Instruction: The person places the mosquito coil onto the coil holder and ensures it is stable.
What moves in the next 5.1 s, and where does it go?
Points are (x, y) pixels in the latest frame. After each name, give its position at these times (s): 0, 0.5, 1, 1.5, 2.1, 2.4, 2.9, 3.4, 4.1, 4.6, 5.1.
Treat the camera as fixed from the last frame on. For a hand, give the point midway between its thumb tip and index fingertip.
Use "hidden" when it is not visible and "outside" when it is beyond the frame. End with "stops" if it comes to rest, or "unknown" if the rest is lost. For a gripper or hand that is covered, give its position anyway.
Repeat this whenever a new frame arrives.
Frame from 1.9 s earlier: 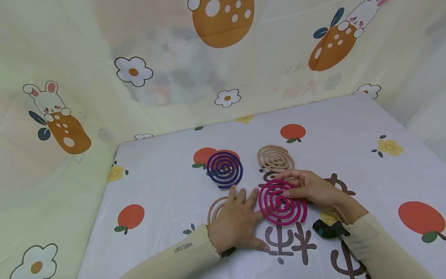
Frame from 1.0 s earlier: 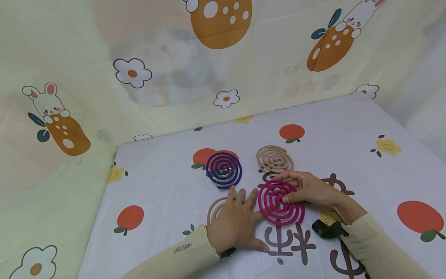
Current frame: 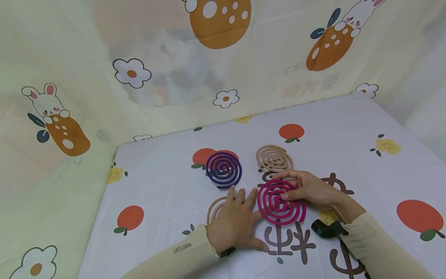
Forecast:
left hand: (275, 224) (276, 227) (284, 235) (288, 231) (288, 227) stops

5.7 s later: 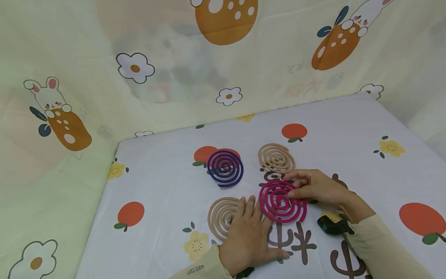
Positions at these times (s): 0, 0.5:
right hand: (291, 185) (299, 179)

